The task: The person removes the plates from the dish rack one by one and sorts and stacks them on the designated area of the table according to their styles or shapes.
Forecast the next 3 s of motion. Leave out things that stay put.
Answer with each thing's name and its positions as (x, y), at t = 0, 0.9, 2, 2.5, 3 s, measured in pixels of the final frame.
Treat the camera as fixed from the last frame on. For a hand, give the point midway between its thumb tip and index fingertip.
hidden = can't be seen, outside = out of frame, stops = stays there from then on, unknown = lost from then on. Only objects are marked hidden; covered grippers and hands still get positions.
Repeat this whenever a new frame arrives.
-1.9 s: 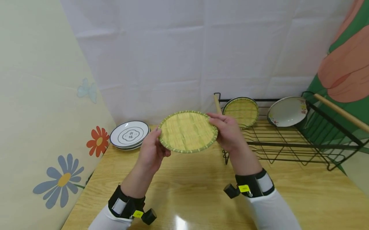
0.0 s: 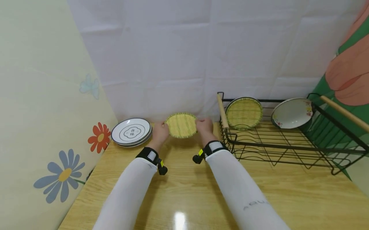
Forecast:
yellow-green bamboo-pattern plate: (182, 125) (183, 134) stops
left hand: (174, 123) (175, 131) (173, 130) (175, 126) unknown
right hand: (205, 122) (207, 132) (205, 128) (188, 130) unknown

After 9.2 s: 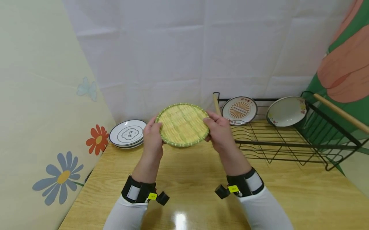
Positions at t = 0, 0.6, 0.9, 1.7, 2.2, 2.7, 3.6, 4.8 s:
yellow-green bamboo-pattern plate: (183, 125) (179, 119) (179, 118) (181, 131) (181, 133) (181, 133) (181, 133) (184, 133)
left hand: (168, 118) (166, 114) (169, 114) (172, 128) (172, 131) stops
right hand: (211, 115) (205, 110) (205, 111) (204, 124) (204, 127) (203, 127) (207, 127) unknown

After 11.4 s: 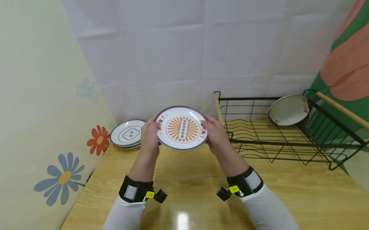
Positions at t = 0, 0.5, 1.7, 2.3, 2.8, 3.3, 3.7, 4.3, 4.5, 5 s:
left hand: (166, 118) (166, 117) (173, 122) (173, 128) (174, 130) (174, 130) (174, 129) (171, 131) (170, 133) (173, 135)
right hand: (209, 116) (206, 116) (205, 121) (205, 127) (205, 128) (206, 129) (206, 128) (209, 128) (210, 129) (198, 134)

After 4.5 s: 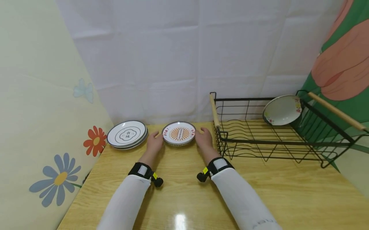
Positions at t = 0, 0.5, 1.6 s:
right hand: (207, 129) (194, 133) unknown

